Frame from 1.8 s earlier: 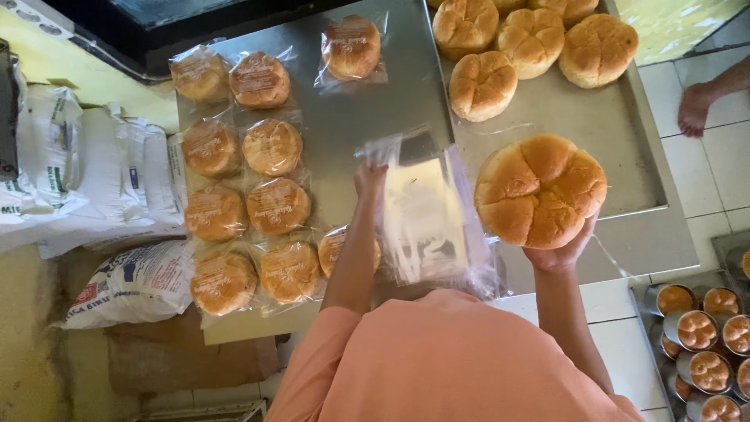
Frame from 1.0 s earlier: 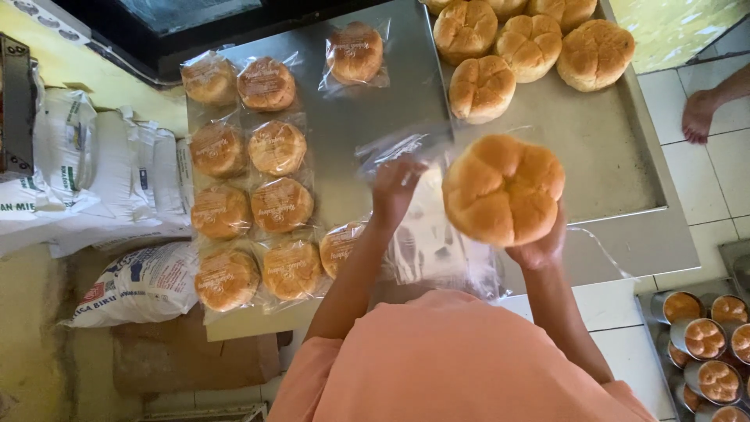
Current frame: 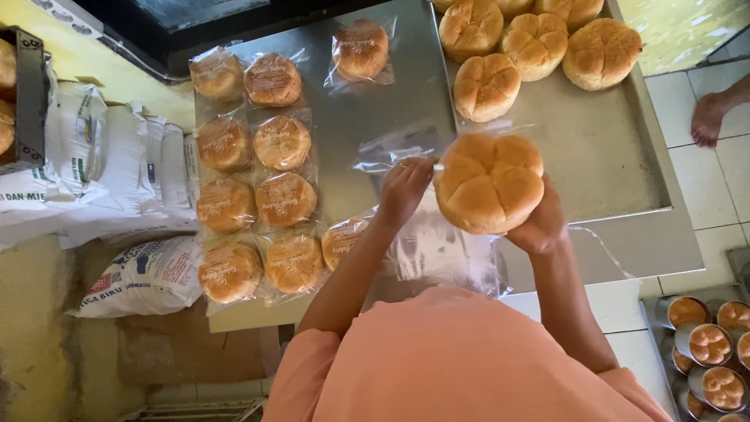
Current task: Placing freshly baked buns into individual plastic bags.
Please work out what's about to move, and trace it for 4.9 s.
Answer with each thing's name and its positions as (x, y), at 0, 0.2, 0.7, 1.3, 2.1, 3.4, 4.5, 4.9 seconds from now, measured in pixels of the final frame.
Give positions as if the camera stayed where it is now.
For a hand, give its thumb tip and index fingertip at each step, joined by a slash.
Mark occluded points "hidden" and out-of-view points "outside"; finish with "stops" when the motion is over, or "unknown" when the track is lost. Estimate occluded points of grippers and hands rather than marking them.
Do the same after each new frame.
round golden bun: (489, 183) (488, 188) (496, 185) (487, 172) (455, 145) (440, 172) (418, 165) (428, 179)
clear printed plastic bag: (416, 166) (403, 159) (409, 148) (402, 134) (443, 170) (441, 187) (417, 175) (417, 159)
left hand: (434, 171)/(434, 162) (437, 175)/(439, 159) (443, 183)/(459, 165) (444, 180)/(455, 165) (443, 189)/(412, 141) (385, 189)/(393, 155) (350, 187)/(355, 152) (344, 163)/(359, 142)
right hand: (531, 158)/(489, 150) (526, 160)/(487, 154) (540, 158)/(497, 150) (544, 150)/(498, 139) (508, 131)/(501, 109) (495, 142)/(480, 138) (482, 145)/(470, 144) (459, 119)/(454, 121)

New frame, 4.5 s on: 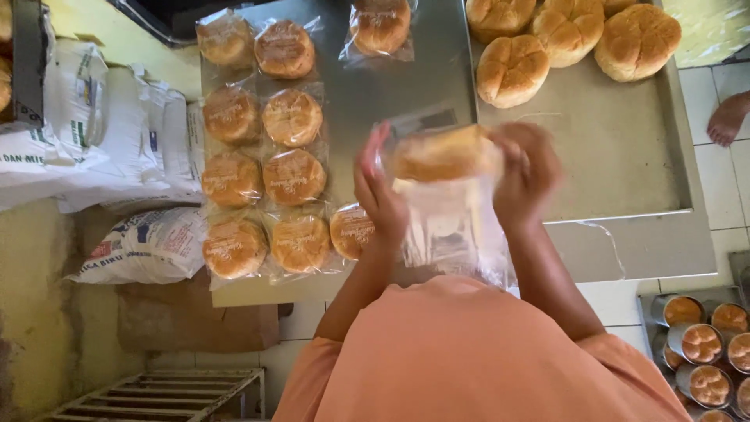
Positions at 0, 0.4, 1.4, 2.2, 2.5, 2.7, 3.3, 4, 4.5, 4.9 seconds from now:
round golden bun: (442, 156) (449, 168) (416, 223) (432, 206) (458, 183) (456, 189) (442, 202) (435, 222) stops
clear printed plastic bag: (439, 166) (438, 146) (409, 188) (428, 179) (456, 176) (463, 181) (442, 192) (435, 216) (432, 213) (435, 219)
left hand: (369, 175)/(376, 138) (360, 149)/(376, 128) (407, 166)/(409, 141) (428, 176)/(435, 154) (428, 175)/(436, 154) (428, 176)/(436, 161) (410, 157)/(411, 151) (403, 180)/(406, 178) (390, 182)/(390, 178) (390, 188)/(395, 181)
right hand: (512, 138)/(498, 137) (491, 109)/(484, 111) (417, 151)/(415, 135) (450, 141)/(454, 137) (624, 89)/(613, 92) (722, 120)/(715, 124) (484, 206)/(483, 197) (465, 174)/(464, 180) (470, 178)/(474, 177) (472, 177)/(470, 175)

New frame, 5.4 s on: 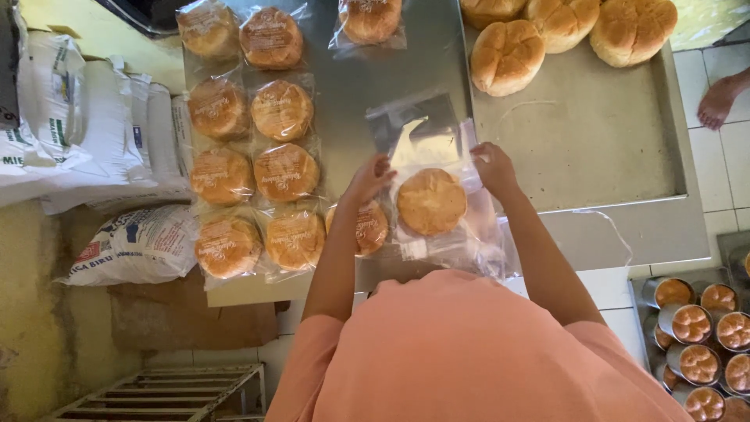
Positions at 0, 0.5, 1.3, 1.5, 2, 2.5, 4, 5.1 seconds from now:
round golden bun: (431, 202) (415, 175) (348, 52) stops
clear printed plastic bag: (431, 204) (415, 175) (351, 56) stops
round golden bun: (507, 57) (507, 57) (507, 57) (507, 57) (507, 57) (507, 57) (518, 46) (515, 42)
left hand: (390, 172)/(389, 168) (362, 156)/(364, 152) (408, 172)/(399, 159) (429, 196)/(423, 165) (422, 217)/(419, 186) (417, 225)/(414, 208) (405, 159)/(398, 156) (399, 178)/(398, 173)
right hand: (476, 161)/(472, 155) (454, 137)/(456, 134) (682, 267)/(667, 273) (652, 329)/(635, 327) (577, 375)/(578, 385) (597, 276)/(600, 268) (541, 61)/(527, 69) (547, 43)/(521, 37)

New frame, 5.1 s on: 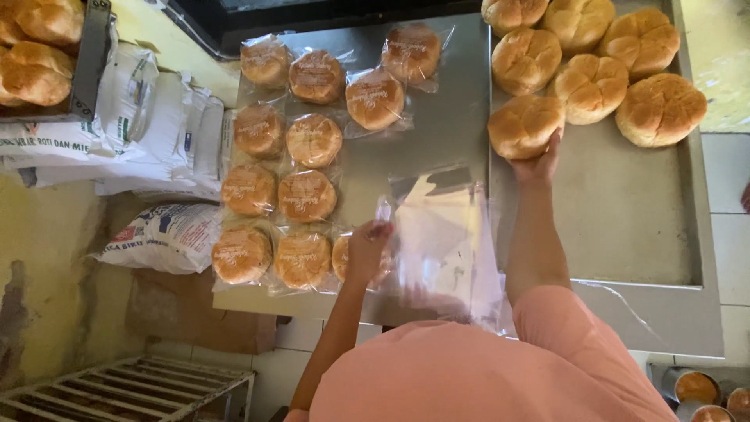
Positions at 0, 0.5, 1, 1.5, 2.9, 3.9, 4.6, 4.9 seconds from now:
round golden bun: (526, 127) (511, 199) (465, 272) (441, 251) (442, 264) (449, 231) (419, 213) (382, 230)
clear printed plastic bag: (431, 240) (416, 229) (396, 220) (388, 236) (378, 196) (423, 236) (418, 242) (388, 248)
left hand: (391, 235)/(390, 230) (374, 217)/(370, 213) (371, 210)/(366, 208) (396, 234)/(390, 232) (404, 249)/(406, 237) (440, 264)/(412, 223) (367, 220)/(385, 191) (343, 222)/(360, 198)
right hand: (562, 131)/(538, 119) (563, 198)/(524, 173) (505, 254)/(481, 223) (498, 237)/(453, 216) (491, 235)/(453, 227) (511, 186)/(518, 205) (482, 211)/(470, 188) (403, 249)/(431, 208)

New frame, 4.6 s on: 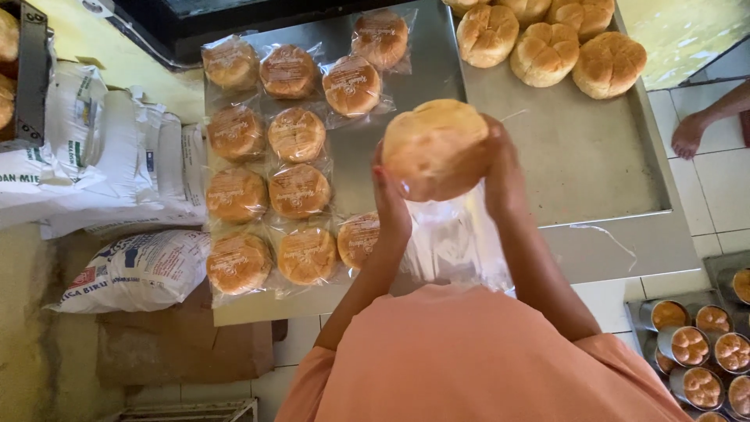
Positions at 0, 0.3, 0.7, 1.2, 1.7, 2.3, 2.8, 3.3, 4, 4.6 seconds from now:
round golden bun: (436, 150) (408, 167) (418, 168) (440, 167) (436, 170) (444, 181) (470, 189) (495, 184) (465, 192) (433, 210)
clear printed plastic bag: (436, 182) (414, 186) (422, 188) (441, 187) (439, 189) (437, 178) (463, 177) (487, 170) (482, 175) (433, 198)
left hand: (383, 170)/(390, 146) (359, 177)/(371, 153) (368, 190)/(378, 167) (384, 183)/(399, 161) (373, 181)/(388, 150) (366, 170)/(382, 153) (418, 169)/(417, 163) (432, 159)/(430, 138) (456, 184)/(458, 179) (427, 187)/(430, 171)
right hand: (498, 131)/(478, 120) (442, 168)/(459, 128) (464, 164)/(458, 134) (493, 141)/(474, 131) (495, 140)/(478, 134) (495, 144)/(481, 143) (536, 139)/(519, 141) (563, 141)/(541, 144) (555, 133)/(564, 130) (443, 168)/(442, 163)

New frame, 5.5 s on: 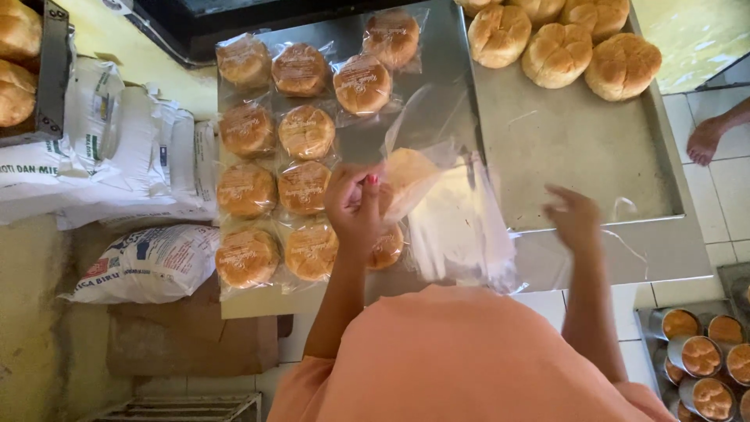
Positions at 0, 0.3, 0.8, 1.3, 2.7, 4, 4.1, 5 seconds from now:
round golden bun: (405, 182) (414, 211) (421, 218) (439, 222) (436, 217) (416, 87) stops
clear printed plastic bag: (415, 158) (418, 189) (422, 204) (439, 215) (435, 218) (419, 90) stops
clear plastic bag: hidden hidden hidden hidden hidden (445, 213) (444, 213) (432, 204)
left hand: (375, 176)/(378, 167) (366, 184)/(371, 179) (364, 172)/(370, 166) (400, 179)/(401, 177) (399, 191)/(401, 185) (414, 208)/(393, 205) (409, 204)/(396, 203) (392, 180)/(387, 185)
right hand: (545, 205)/(550, 199) (476, 179)/(471, 169) (474, 171)/(474, 172) (473, 181)/(470, 172) (466, 187)/(469, 178) (483, 190)/(496, 186) (486, 189)/(492, 189) (522, 163)/(519, 159)

